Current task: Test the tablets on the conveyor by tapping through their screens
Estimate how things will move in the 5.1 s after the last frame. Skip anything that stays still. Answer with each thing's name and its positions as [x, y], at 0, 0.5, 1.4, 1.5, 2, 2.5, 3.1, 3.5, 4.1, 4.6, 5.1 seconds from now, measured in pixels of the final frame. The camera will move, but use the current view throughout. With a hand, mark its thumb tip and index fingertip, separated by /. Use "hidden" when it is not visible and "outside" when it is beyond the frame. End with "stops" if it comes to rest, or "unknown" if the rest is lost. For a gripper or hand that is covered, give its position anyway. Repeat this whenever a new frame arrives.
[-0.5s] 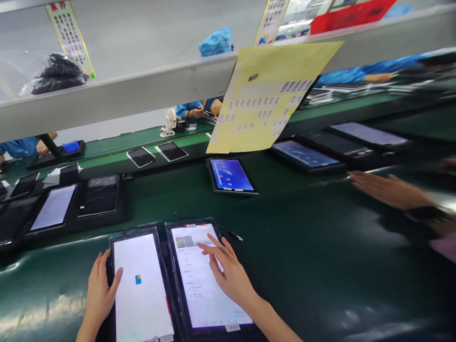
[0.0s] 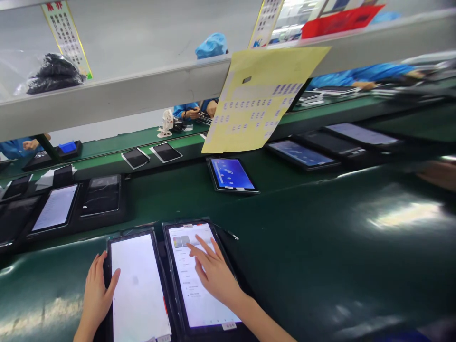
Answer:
left hand: [115, 271]/[107, 254] [114, 270]/[106, 254] [111, 276]/[107, 256] [111, 275]/[107, 255] [111, 274]/[106, 254] [116, 280]/[108, 255] [114, 277]/[107, 255] [121, 282]/[109, 257] [131, 239]/[118, 218] [143, 258]/[137, 223] [145, 270]/[142, 227]
right hand: [201, 260]/[185, 248] [215, 248]/[207, 241] [216, 250]/[209, 248] [218, 248]/[211, 245] [196, 257]/[186, 249] [209, 253]/[201, 246] [216, 248]/[208, 240] [215, 249]/[207, 242] [217, 249]/[210, 241] [216, 250]/[210, 247] [215, 250]/[209, 243]

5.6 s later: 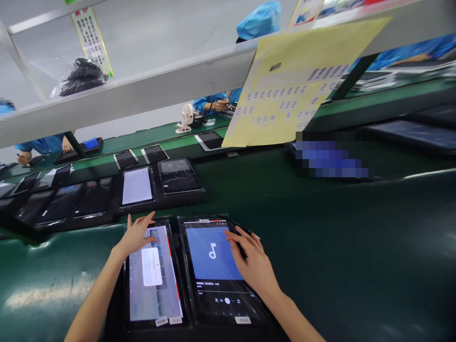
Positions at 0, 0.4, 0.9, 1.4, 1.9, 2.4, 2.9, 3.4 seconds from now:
left hand: [155, 237]/[155, 213] [156, 266]/[156, 219] [160, 263]/[157, 219] [153, 227]/[156, 216] [156, 228]/[156, 213] [160, 256]/[156, 219] [158, 241]/[158, 223] [161, 235]/[158, 221]

